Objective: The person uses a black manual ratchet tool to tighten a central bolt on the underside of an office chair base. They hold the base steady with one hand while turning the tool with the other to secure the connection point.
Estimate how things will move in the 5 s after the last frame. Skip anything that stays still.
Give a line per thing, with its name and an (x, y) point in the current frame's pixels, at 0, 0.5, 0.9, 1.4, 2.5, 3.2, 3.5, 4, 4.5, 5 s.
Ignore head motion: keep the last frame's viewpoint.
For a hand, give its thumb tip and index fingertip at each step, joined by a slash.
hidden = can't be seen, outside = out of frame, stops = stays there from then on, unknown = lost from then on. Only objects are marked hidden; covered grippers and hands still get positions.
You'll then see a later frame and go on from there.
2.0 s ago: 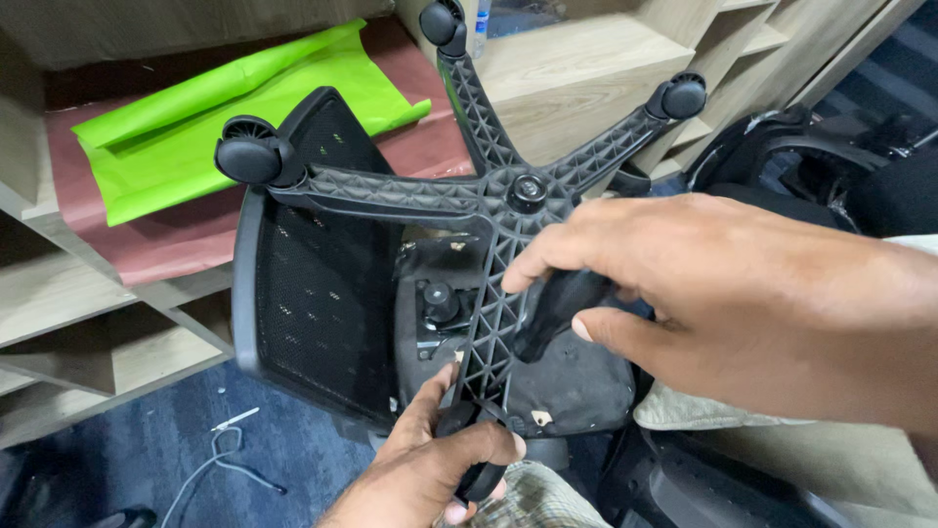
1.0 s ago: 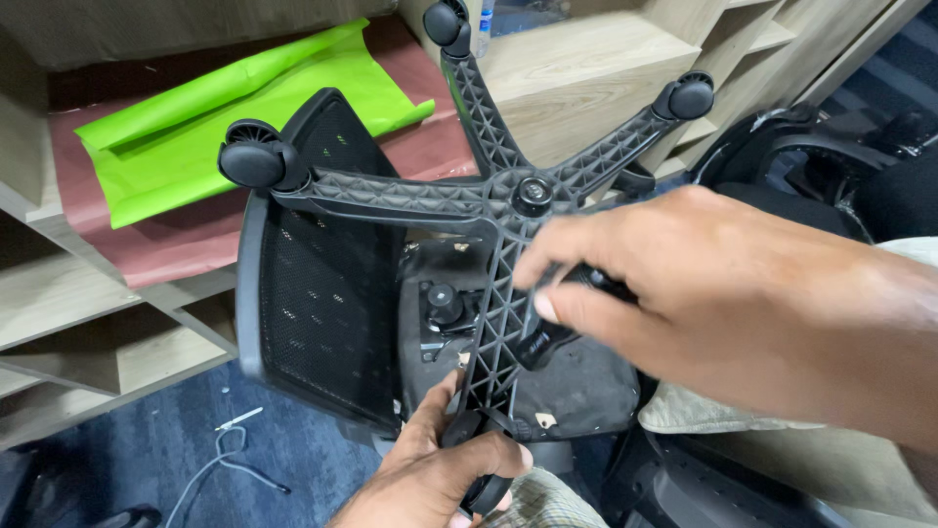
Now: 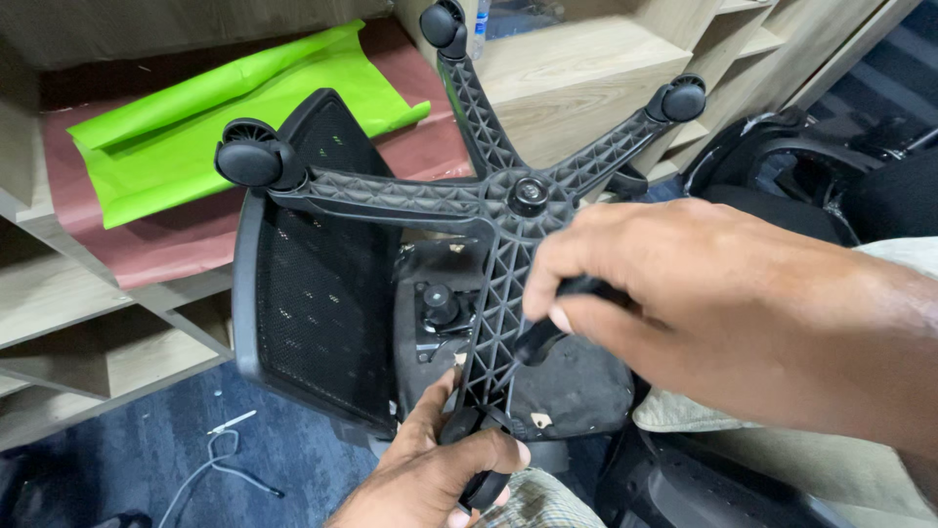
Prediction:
black-handled screwdriver: (548, 329) (556, 325) (557, 323) (559, 310) (538, 293) (554, 290) (557, 297) (530, 262) (563, 276) (576, 269)
left hand: (496, 505)/(520, 469) (504, 474)/(502, 409) (516, 467)/(518, 412) (509, 455)/(479, 377) (504, 461)/(490, 389) (502, 502)/(511, 458) (502, 500)/(513, 460) (514, 508)/(520, 463) (513, 471)/(529, 461) (544, 424)/(496, 362)
right hand: (554, 316)/(535, 309) (552, 350)/(506, 301) (501, 329)/(476, 276) (569, 323)/(574, 302) (539, 273)/(543, 246) (576, 263)/(574, 252) (582, 281)/(580, 262) (536, 291)/(543, 255) (526, 294)/(511, 238) (550, 284)/(517, 202)

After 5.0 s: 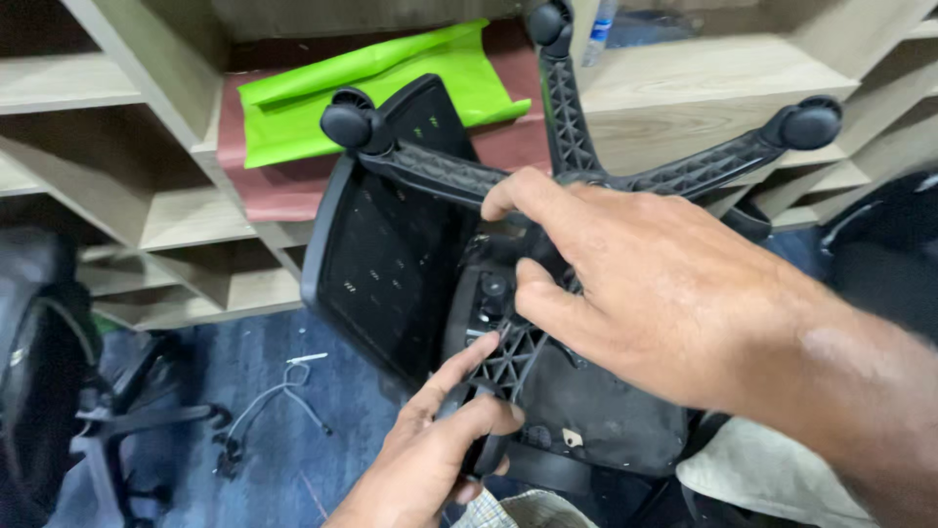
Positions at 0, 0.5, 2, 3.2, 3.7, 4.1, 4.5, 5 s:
black-handled screwdriver: (535, 264) (519, 277) (494, 293) (541, 277) (583, 299) (620, 305) (598, 317) (619, 327)
left hand: (509, 415)/(495, 351) (514, 410)/(489, 355) (456, 447)/(460, 358) (500, 423)/(482, 354) (508, 414)/(485, 354) (510, 431)/(485, 369) (507, 437)/(483, 362) (500, 442)/(477, 365)
right hand: (499, 271)/(495, 193) (479, 276)/(467, 230) (490, 280)/(510, 247) (564, 270)/(573, 251) (565, 309)/(555, 262) (637, 316)/(626, 281) (611, 331)/(600, 287) (616, 345)/(619, 307)

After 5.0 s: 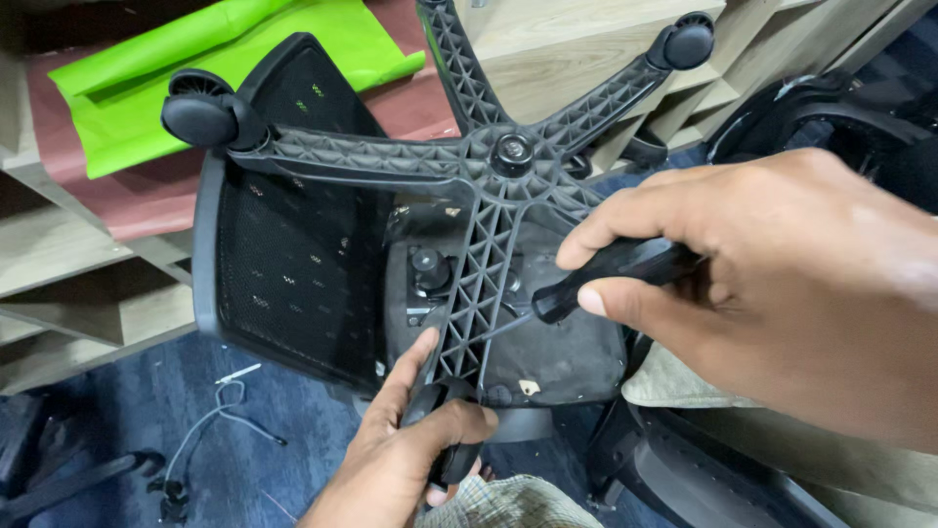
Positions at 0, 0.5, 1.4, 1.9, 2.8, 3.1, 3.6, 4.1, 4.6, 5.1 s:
black-handled screwdriver: (583, 286) (525, 287) (518, 268) (494, 260) (552, 261) (575, 242) (564, 273) (576, 251) (546, 259) (529, 267)
left hand: (476, 423)/(431, 348) (473, 434)/(446, 353) (462, 418)/(443, 346) (454, 447)/(473, 406) (492, 408)/(468, 349) (504, 395)/(466, 330) (494, 390)/(451, 343) (492, 407)/(468, 350) (499, 441)/(497, 375) (496, 420)/(472, 354)
right hand: (585, 305)/(578, 264) (531, 317)/(514, 240) (469, 280)/(450, 199) (397, 226)/(446, 205) (478, 255)/(483, 217) (515, 247)/(528, 196) (507, 253)/(537, 219) (519, 297)/(492, 190) (515, 275)/(480, 194) (478, 198)/(494, 157)

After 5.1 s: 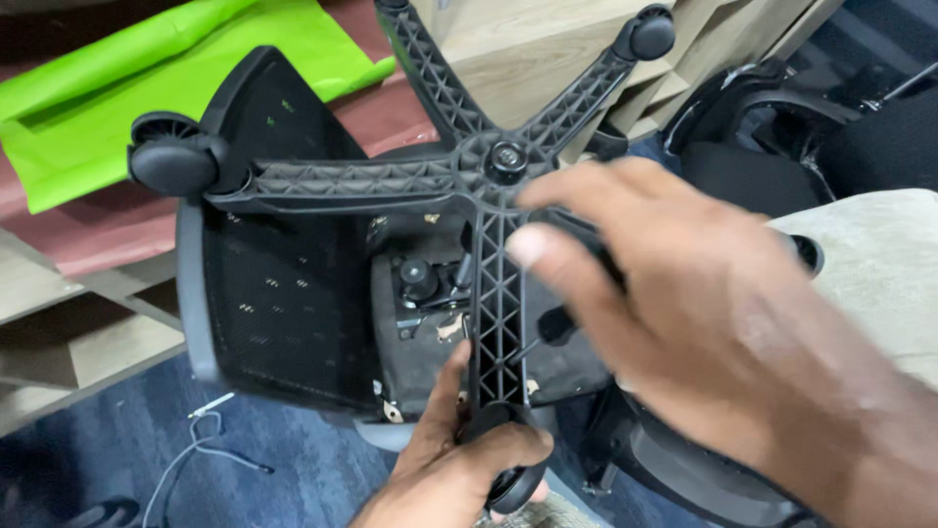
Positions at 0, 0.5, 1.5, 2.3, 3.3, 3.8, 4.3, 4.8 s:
black-handled screwdriver: (580, 301) (542, 282) (616, 289) (654, 262) (600, 262) (553, 262) (563, 247) (560, 265)
left hand: (530, 440)/(486, 371) (517, 441)/(461, 358) (541, 409)/(499, 360) (563, 375)/(506, 330) (544, 394)/(477, 327) (539, 410)/(477, 331) (541, 424)/(479, 340) (545, 419)/(488, 342)
right hand: (526, 237)/(533, 192) (497, 274)/(486, 209) (620, 306)/(597, 267) (661, 270)/(631, 236) (627, 274)/(606, 240) (566, 263)/(557, 217) (557, 279)/(533, 202) (567, 263)/(530, 232)

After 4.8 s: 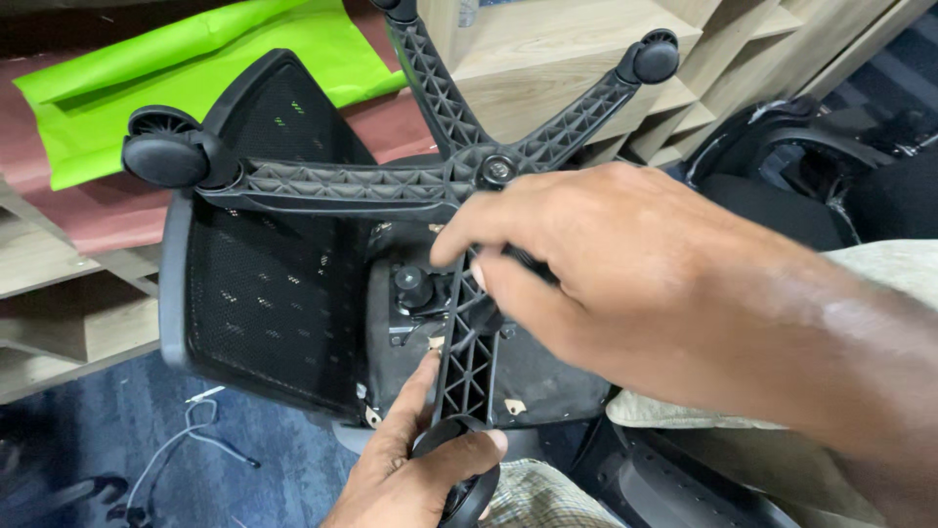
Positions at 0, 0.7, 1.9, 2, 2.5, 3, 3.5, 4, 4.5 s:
black-handled screwdriver: (501, 287) (478, 260) (510, 281) (519, 287) (586, 279) (593, 285) (529, 295) (527, 296) (565, 291)
left hand: (497, 443)/(458, 358) (496, 437)/(451, 365) (493, 430)/(452, 361) (492, 429)/(450, 359) (495, 424)/(461, 356) (482, 421)/(453, 355) (477, 437)/(452, 356) (493, 431)/(445, 356) (490, 453)/(441, 373)
right hand: (506, 285)/(476, 252) (444, 241)/(439, 194) (516, 269)/(483, 238) (511, 310)/(428, 242) (599, 308)/(600, 263) (580, 302)/(579, 275) (529, 300)/(531, 250) (500, 276)/(495, 238) (507, 290)/(525, 187)

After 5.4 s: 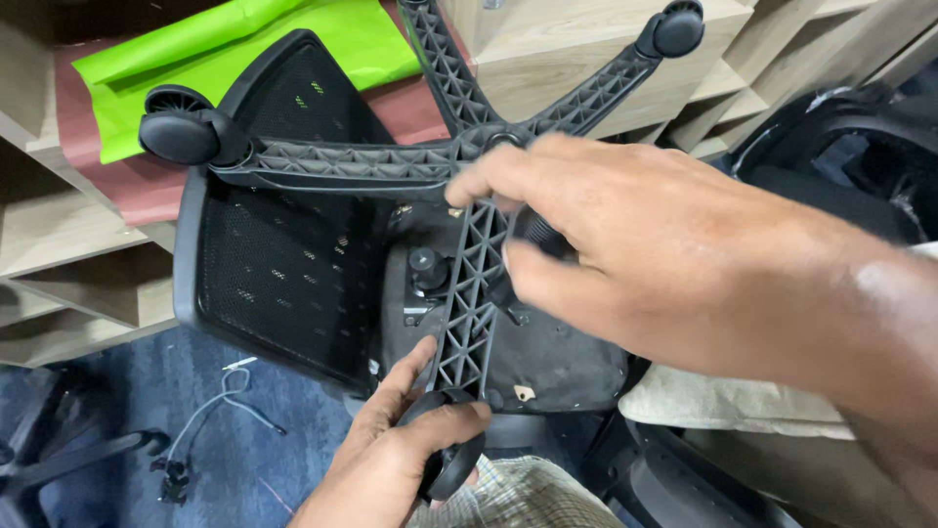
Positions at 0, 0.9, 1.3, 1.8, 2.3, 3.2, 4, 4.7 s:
black-handled screwdriver: (525, 257) (550, 259) (544, 255) (547, 247) (523, 253) (571, 221) (498, 223) (540, 220)
left hand: (475, 411)/(439, 353) (480, 403)/(447, 335) (481, 401)/(445, 335) (482, 400)/(447, 334) (476, 394)/(445, 326) (492, 413)/(461, 326) (475, 403)/(440, 304) (495, 411)/(471, 314)
right hand: (502, 258)/(462, 186) (555, 253)/(547, 196) (548, 255)/(554, 203) (551, 222)/(549, 195) (511, 265)/(462, 188) (549, 231)/(547, 203) (489, 212)/(495, 167) (529, 219)/(545, 160)

